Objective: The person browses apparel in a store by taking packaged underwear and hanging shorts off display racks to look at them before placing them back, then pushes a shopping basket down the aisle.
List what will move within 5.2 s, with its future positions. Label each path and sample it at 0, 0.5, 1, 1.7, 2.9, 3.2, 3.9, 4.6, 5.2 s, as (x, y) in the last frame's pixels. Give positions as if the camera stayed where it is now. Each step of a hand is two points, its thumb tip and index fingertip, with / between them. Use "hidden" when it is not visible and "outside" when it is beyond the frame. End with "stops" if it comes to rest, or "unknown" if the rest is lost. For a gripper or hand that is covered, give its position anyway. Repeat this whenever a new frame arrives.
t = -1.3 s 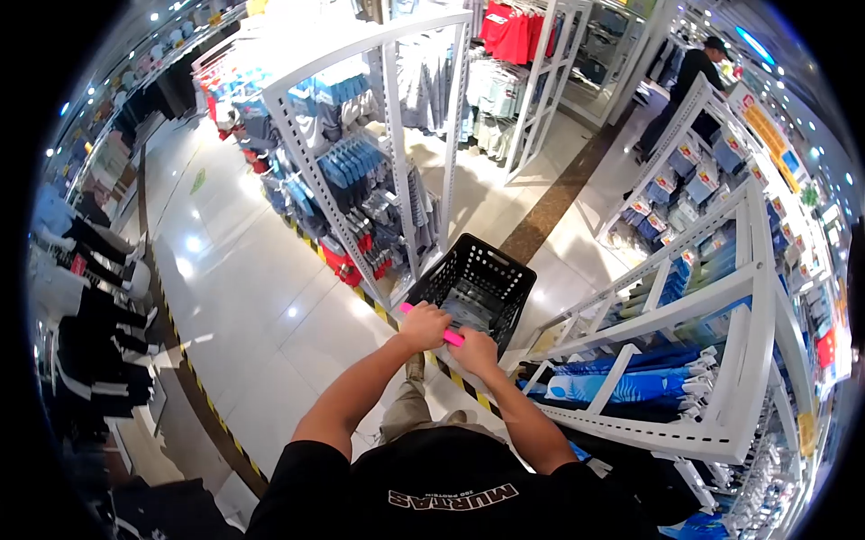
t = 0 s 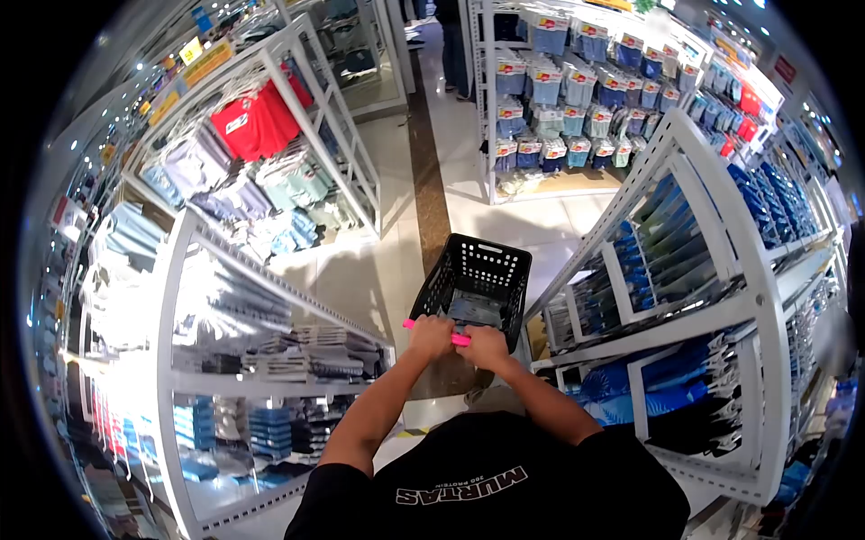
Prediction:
black shopping basket with pink handle: (473, 290) (490, 234) (498, 190) (515, 153) (598, 144) (607, 139) (618, 132) (655, 146) (667, 146)
left hand: (452, 340)/(447, 332) (462, 284)/(459, 276) (467, 222)/(464, 218) (490, 167)/(488, 165) (567, 142)/(563, 139) (582, 142)/(578, 139) (593, 136)/(593, 132) (624, 139)/(621, 133) (640, 138)/(636, 132)
right hand: (457, 347)/(468, 341) (480, 286)/(489, 279) (482, 229)/(492, 229) (496, 179)/(503, 181) (569, 149)/(575, 155) (584, 150)/(589, 155) (601, 147)/(607, 151) (629, 145)/(634, 150) (646, 139)/(648, 149)

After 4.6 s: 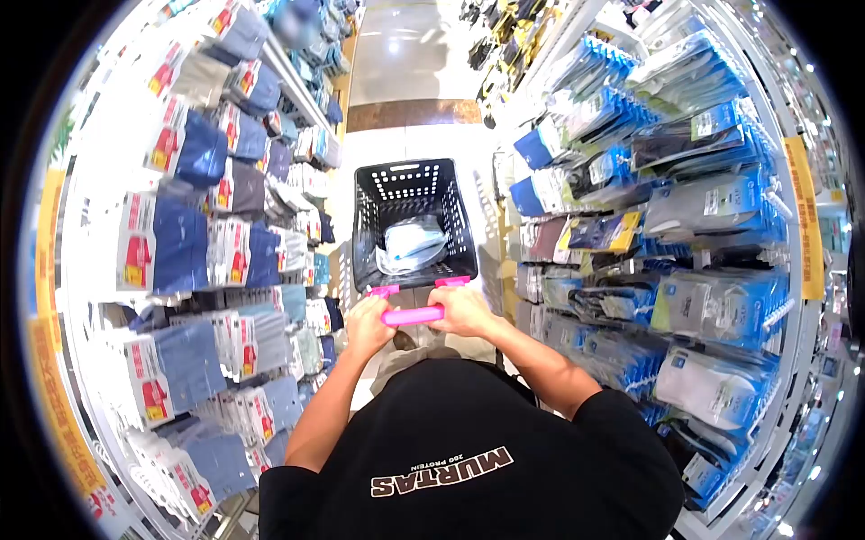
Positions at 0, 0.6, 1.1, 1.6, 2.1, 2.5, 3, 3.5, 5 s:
black shopping basket with pink handle: (411, 227) (403, 176) (370, 143) (379, 105) (397, 98) (395, 104) (393, 73) (382, 51) outside
translucent white plastic apparel package: (412, 244) (412, 244) (412, 244) (412, 244) (403, 167) (403, 182) (384, 126) (434, 5) (511, 11)
left hand: (400, 311)/(386, 315) (385, 256)/(375, 264) (379, 206)/(369, 212) (383, 173)/(370, 178) (382, 173)/(372, 174) (380, 178)/(373, 173) (378, 142)/(367, 146) (378, 99)/(369, 104) (507, 3)/outside
right hand: (429, 321)/(435, 307) (419, 273)/(425, 258) (411, 205)/(417, 204) (424, 150)/(428, 156) (423, 174)/(426, 161) (425, 185)/(427, 182) (409, 113)/(410, 117) (463, 5)/(459, 14) (529, 28)/(536, 36)

